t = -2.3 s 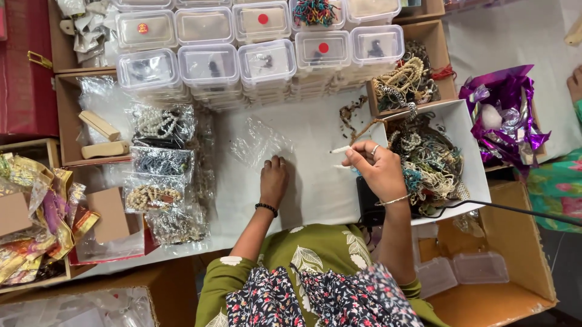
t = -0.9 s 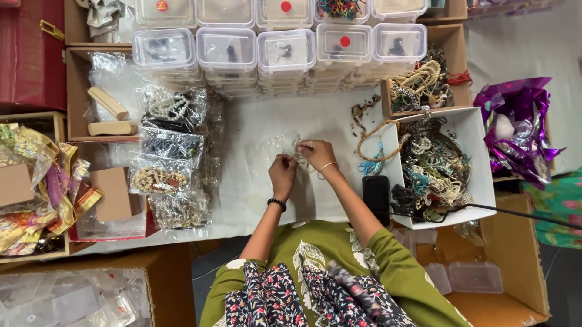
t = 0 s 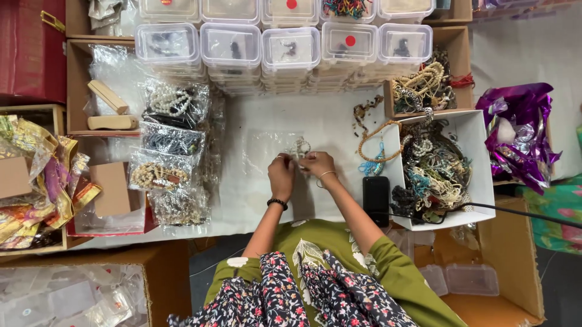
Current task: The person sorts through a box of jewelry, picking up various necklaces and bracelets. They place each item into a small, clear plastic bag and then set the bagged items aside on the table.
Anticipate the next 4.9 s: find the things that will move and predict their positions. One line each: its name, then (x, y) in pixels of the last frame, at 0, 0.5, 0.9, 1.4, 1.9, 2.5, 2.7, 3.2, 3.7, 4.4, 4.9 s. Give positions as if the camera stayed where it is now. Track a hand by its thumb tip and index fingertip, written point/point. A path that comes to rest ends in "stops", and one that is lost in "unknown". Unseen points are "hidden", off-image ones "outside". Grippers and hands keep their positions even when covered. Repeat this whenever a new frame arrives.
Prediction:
white bead necklace: (299, 150) (295, 148) (296, 154) (292, 151) (303, 144) (313, 158) (306, 169) (314, 171) (320, 174) stops
small clear plastic bag: (271, 151) (285, 148) (272, 144) (276, 148) (283, 141) (298, 155) (300, 168) (308, 165) (312, 166) stops
left hand: (291, 160)/(290, 158) (295, 164)/(293, 160) (287, 183)/(285, 171) (278, 176)/(281, 169) (266, 163)/(264, 162) (277, 162)/(275, 161) (282, 167)/(281, 165) (308, 175)/(307, 168) (309, 182)/(308, 164) (301, 187)/(307, 185) (310, 184)/(309, 176)
right hand: (300, 162)/(304, 164) (297, 160)/(295, 158) (320, 151)/(305, 149) (316, 148)/(297, 146) (314, 146)/(305, 142) (317, 148)/(320, 147) (317, 155)/(323, 153) (324, 169)/(328, 164) (333, 175)/(333, 165) (327, 170)/(337, 167) (324, 192)/(340, 188)

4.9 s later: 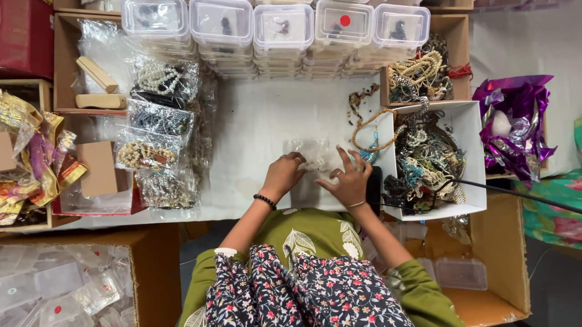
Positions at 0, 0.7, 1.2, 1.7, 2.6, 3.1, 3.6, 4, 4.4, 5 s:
white bead necklace: (314, 164) (312, 166) (314, 160) (313, 143) (327, 147) (309, 132) (317, 144) (326, 145) (317, 152) (310, 160)
small clear plastic bag: (306, 155) (305, 157) (313, 154) (313, 145) (326, 138) (319, 107) (317, 142) (326, 135) (320, 126) (311, 158)
left hand: (303, 172)/(303, 164) (300, 177)/(305, 170) (294, 168)/(294, 168) (288, 144)/(291, 138) (320, 152)/(322, 138) (287, 134)/(295, 117) (303, 156)/(304, 134) (309, 148)/(314, 130) (304, 141)/(312, 140) (291, 157)/(302, 151)
right hand: (317, 180)/(334, 177) (322, 169)/(327, 164) (335, 162)/(337, 157) (334, 142)/(344, 138) (354, 107)/(359, 95) (349, 134)/(357, 118) (336, 134)/(336, 129) (351, 128)/(347, 127) (346, 138)/(339, 131) (338, 150)/(330, 146)

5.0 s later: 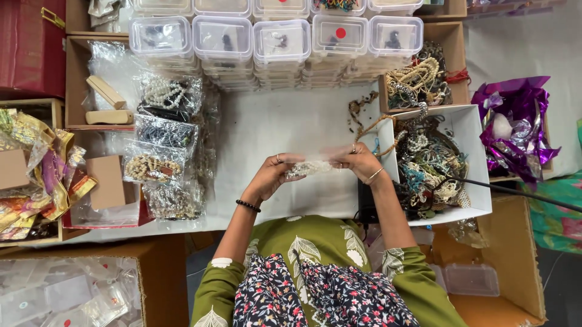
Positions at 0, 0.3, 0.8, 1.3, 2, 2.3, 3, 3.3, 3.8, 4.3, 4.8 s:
white bead necklace: (310, 168) (307, 167) (304, 147) (299, 138) (302, 134) (299, 152) (297, 143) (300, 143) (301, 149) (255, 159) (167, 127)
small clear plastic bag: (312, 166) (309, 165) (305, 147) (301, 141) (302, 135) (299, 150) (297, 142) (300, 143) (301, 149) (255, 159) (167, 127)
left hand: (292, 166)/(302, 160) (280, 156)/(300, 159) (288, 158)/(291, 137) (284, 148)/(284, 111) (287, 136)/(288, 130) (278, 154)/(286, 153) (285, 144)/(273, 131) (298, 148)/(291, 127) (292, 157)/(287, 147) (245, 166)/(240, 157) (135, 114)/(131, 122)
right hand: (338, 158)/(330, 154) (342, 159)/(329, 159) (324, 149)/(319, 131) (323, 139)/(320, 131) (320, 138)/(314, 130) (316, 151)/(311, 151) (311, 140)/(320, 127) (304, 143)/(305, 121) (306, 152)/(302, 137) (269, 153)/(270, 144) (179, 121)/(192, 126)

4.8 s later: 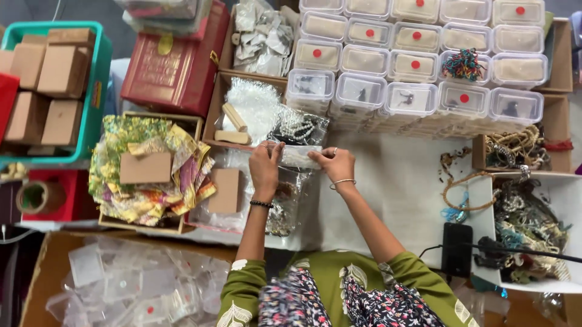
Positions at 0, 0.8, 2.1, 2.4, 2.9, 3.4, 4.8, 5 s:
small clear plastic bag: hidden hidden (375, 185) (370, 189) (362, 189) (360, 185) (371, 175) (374, 176)
tangled bunch of bead necklaces: (532, 241) (532, 241) (532, 241) (549, 245) (577, 226) (565, 206) stops
left hand: (283, 143)/(274, 148) (267, 117)/(255, 97) (364, 206)/(372, 194) (364, 214)/(372, 196) (360, 213)/(365, 194) (359, 212)/(363, 191) (362, 204)/(363, 188) (363, 202)/(365, 190)
right hand: (311, 153)/(317, 158) (377, 161)/(368, 180) (438, 187)/(433, 185) (510, 230)/(553, 234) outside (476, 256)/(501, 242) outside outside

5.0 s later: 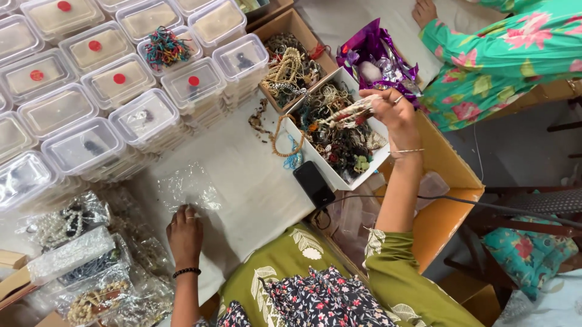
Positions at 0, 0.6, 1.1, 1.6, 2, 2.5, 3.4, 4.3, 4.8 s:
white and red bead necklace: (350, 113) (347, 125) (242, 163) (230, 176) (230, 176) (230, 176) (230, 176) hidden hidden
cream pearl necklace: hidden hidden hidden (256, 152) (256, 161) (248, 171) (261, 170) (298, 174) (242, 182)
brown wooden bead necklace: (288, 135) (288, 135) (288, 135) (281, 142) (272, 149) (315, 130) (229, 143) stops
left hand: (197, 219)/(190, 208) (200, 214)/(200, 213) stops
right hand: (375, 102)/(372, 95) (395, 108)/(384, 98) (259, 156)/(254, 146) (275, 153)/(276, 142) (290, 136)/(289, 135) (377, 94)/(366, 90) (272, 163)/(276, 170) (330, 164)/(314, 162) (320, 165)/(328, 155)

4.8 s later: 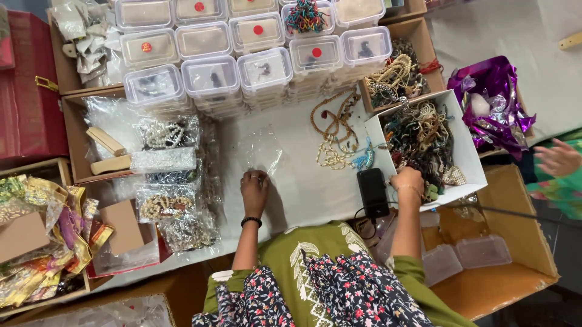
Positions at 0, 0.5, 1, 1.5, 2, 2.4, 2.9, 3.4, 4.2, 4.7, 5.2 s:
small clear plastic bag: (261, 153) (259, 154) (258, 152) (260, 147) (261, 136) (269, 138) (293, 139) (299, 135) (289, 150) (291, 154) (289, 149)
white and red bead necklace: hidden (403, 155) (321, 158) (304, 160) (309, 156) (313, 148) (314, 136) (329, 133) (305, 146) (293, 142) (292, 146)
left hand: (266, 179)/(265, 175) (264, 180)/(261, 177) (262, 177)/(263, 174) (268, 171)/(270, 168) (272, 163)/(270, 158) (274, 160)/(273, 155) (295, 140)/(292, 139) (286, 145)/(282, 146) (286, 156)/(283, 158) (289, 154)/(284, 157) (292, 153)/(285, 157)
right hand: (389, 179)/(400, 172) (421, 154)/(423, 145) (333, 159)/(329, 151) (310, 151)/(306, 144) (307, 152)/(311, 148) (317, 147)/(318, 135) (296, 144)/(310, 141) (316, 139)/(323, 136) (309, 157)/(306, 142) (299, 164)/(292, 139) (293, 162)/(288, 147)

